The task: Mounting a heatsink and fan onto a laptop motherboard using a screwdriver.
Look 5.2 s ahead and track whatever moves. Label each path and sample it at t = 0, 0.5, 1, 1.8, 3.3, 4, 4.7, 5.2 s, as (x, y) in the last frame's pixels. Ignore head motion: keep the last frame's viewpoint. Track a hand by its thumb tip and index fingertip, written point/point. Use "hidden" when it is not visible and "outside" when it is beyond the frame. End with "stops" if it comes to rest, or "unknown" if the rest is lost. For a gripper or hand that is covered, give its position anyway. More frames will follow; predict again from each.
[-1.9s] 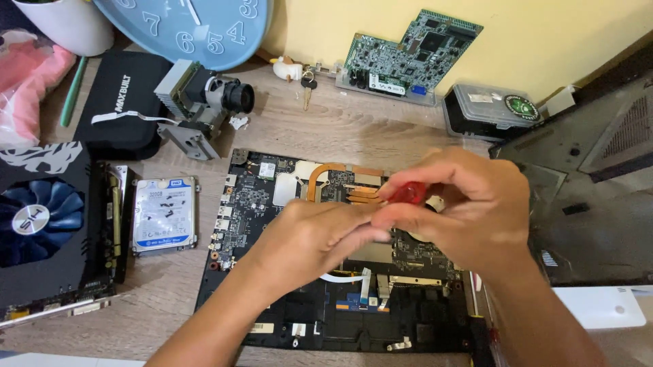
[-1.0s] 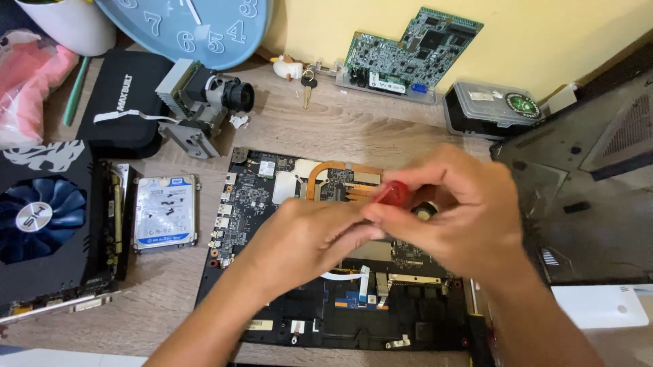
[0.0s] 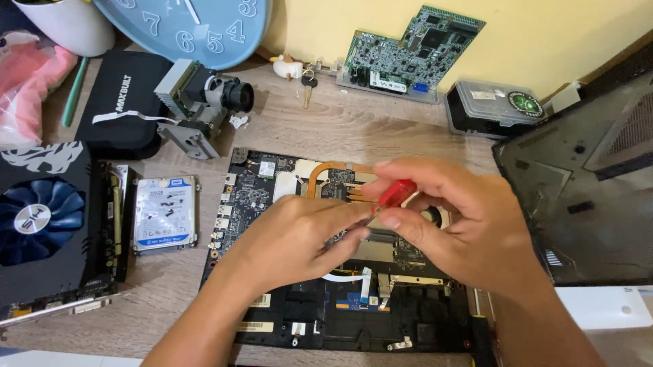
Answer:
red-handled screwdriver: (382, 205) (453, 189) (563, 180) (532, 194) (499, 185) (514, 185) (502, 189) (493, 189)
left hand: (358, 233)/(373, 214) (336, 252)/(343, 254) (308, 250)/(325, 250) (359, 217)/(373, 208) (373, 215)/(379, 186) (357, 233)/(366, 206) (358, 238)/(365, 210) (360, 239)/(367, 209)
right hand: (382, 215)/(378, 168) (460, 190)/(476, 143) (606, 164)/(612, 133) (589, 187)/(589, 161) (542, 179)/(546, 163) (549, 176)/(570, 161) (527, 185)/(553, 161) (515, 190)/(539, 165)

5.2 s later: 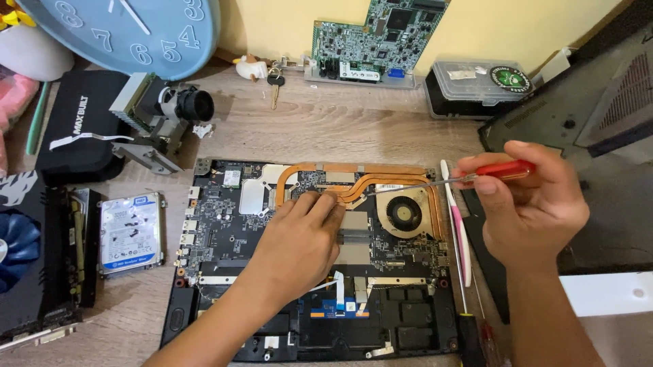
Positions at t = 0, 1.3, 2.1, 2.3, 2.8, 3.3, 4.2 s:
red-handled screwdriver: (461, 179) (487, 187) (491, 186) (491, 185) (489, 186) (488, 152) (444, 155)
left hand: (335, 241)/(339, 209) (336, 215)/(341, 211) (343, 217)/(348, 207) (342, 217)/(348, 205) (339, 215)/(346, 199) (330, 232)/(344, 215) (339, 235)/(343, 211)
right hand: (484, 178)/(508, 149) (534, 189)/(562, 151) (542, 187)/(570, 152) (544, 187)/(570, 151) (538, 190)/(564, 159) (517, 138)/(547, 96) (462, 147)/(477, 108)

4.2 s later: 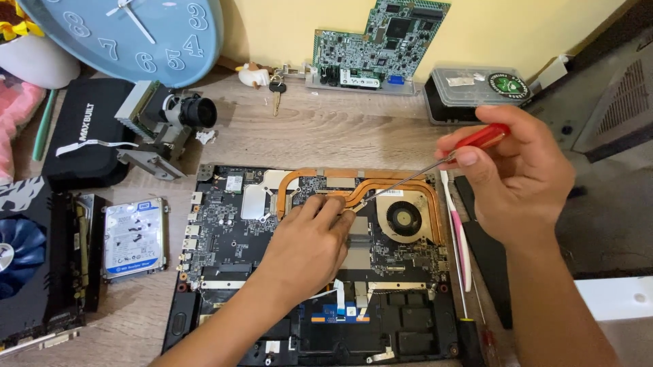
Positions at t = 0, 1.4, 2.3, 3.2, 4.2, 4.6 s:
red-handled screwdriver: (447, 159) (435, 161) (414, 146) (433, 143) (423, 143) (413, 154)
left hand: (343, 238)/(347, 215) (343, 236)/(351, 213) (415, 162)/(434, 142) (406, 174)/(424, 155) (404, 170)/(410, 161) (404, 176)/(414, 169)
right hand: (465, 151)/(479, 113) (432, 156)/(454, 117) (437, 146)/(418, 98) (418, 148)/(424, 122) (427, 141)/(419, 95) (424, 142)/(412, 98)

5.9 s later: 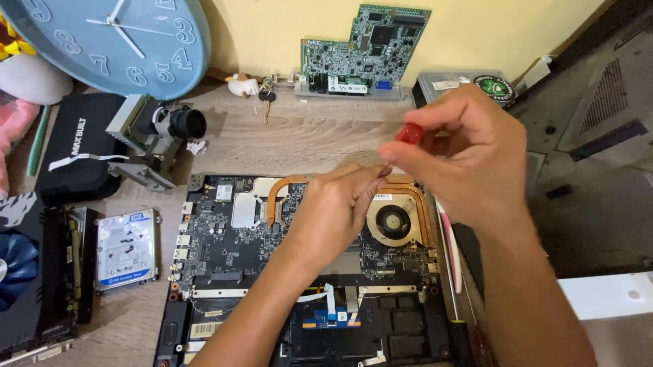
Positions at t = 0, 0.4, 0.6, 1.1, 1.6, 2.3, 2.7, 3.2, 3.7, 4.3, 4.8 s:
red-handled screwdriver: (400, 147) (396, 149) (384, 160) (392, 151) (387, 160) (391, 153) (394, 152) (389, 159) (387, 158) (385, 159) (390, 163)
left hand: (381, 183)/(391, 174) (377, 186)/(388, 178) (374, 185)/(385, 184) (375, 188)/(386, 182) (368, 191)/(377, 197) (378, 188)/(387, 176) (373, 189)/(387, 178) (370, 191)/(383, 193) (368, 192)/(383, 189) (372, 188)/(372, 204) (208, 192)/(217, 181)
right hand: (384, 149)/(409, 127) (380, 155)/(401, 129) (406, 147)/(383, 128) (384, 145)/(405, 128) (394, 154)/(391, 117) (381, 157)/(406, 129) (388, 150)/(397, 131) (411, 146)/(390, 124) (406, 154)/(388, 122) (403, 147)/(391, 123) (404, 160)/(395, 130)

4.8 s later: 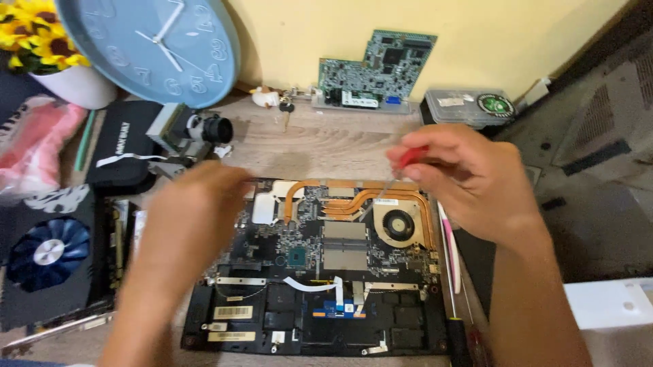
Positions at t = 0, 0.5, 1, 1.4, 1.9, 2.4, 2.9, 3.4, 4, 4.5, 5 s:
red-handled screwdriver: (397, 171) (466, 188) (488, 189) (509, 182) (495, 200) (470, 198) (470, 214) (443, 191) (441, 172) (365, 156) (357, 154)
tiny screw: hidden hidden hidden hidden (314, 230) (315, 234) (316, 228) (311, 223) (312, 195) hidden hidden
left hand: (243, 190)/(250, 181) (155, 223)/(164, 227) (156, 221)/(157, 229) (151, 206)/(151, 204) (304, 239)/(299, 223) (312, 242)/(307, 229) (318, 236)/(312, 223) (306, 231)/(301, 219) (296, 220)/(296, 201) (324, 238)/(319, 216) (322, 238)/(317, 215)
right hand: (408, 169)/(401, 144) (503, 185)/(511, 142) (536, 185)/(545, 145) (572, 185)/(600, 142) (579, 200)/(596, 152) (539, 198)/(577, 157) (604, 209)/(592, 187) (475, 196)/(534, 148) (475, 169)/(529, 137) (374, 159)/(387, 133) (364, 157)/(378, 133)

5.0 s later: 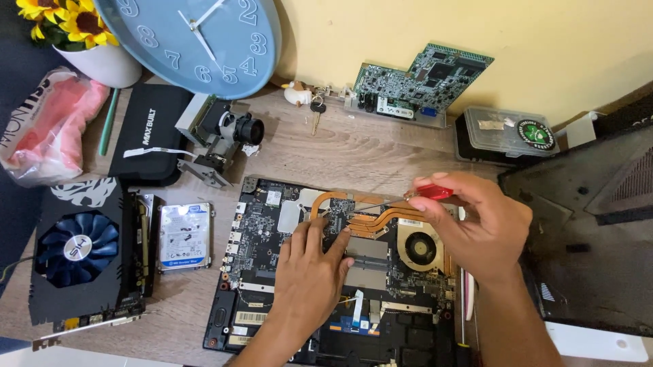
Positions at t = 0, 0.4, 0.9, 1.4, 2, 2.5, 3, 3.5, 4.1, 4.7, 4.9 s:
red-handled screwdriver: (408, 195) (407, 196) (389, 186) (379, 176) (377, 173) (376, 164) (369, 175) (394, 175) (374, 174) (371, 178) (378, 171)
left hand: (351, 256)/(346, 230) (350, 258)/(347, 230) (380, 206)/(377, 176) (360, 193)/(385, 190) (365, 191)/(382, 181) (372, 194)/(375, 182) (361, 189)/(372, 192) (365, 198)/(380, 193) (356, 193)/(374, 180) (355, 199)/(373, 186) (356, 197)/(367, 199)
right hand: (415, 199)/(435, 177) (414, 200)/(433, 180) (372, 184)/(391, 168) (378, 176)/(379, 155) (382, 180)/(374, 142) (358, 171)/(378, 161) (378, 171)/(352, 144) (363, 165)/(377, 169) (379, 169)/(369, 157) (369, 178)/(365, 141) (365, 180)/(377, 161)

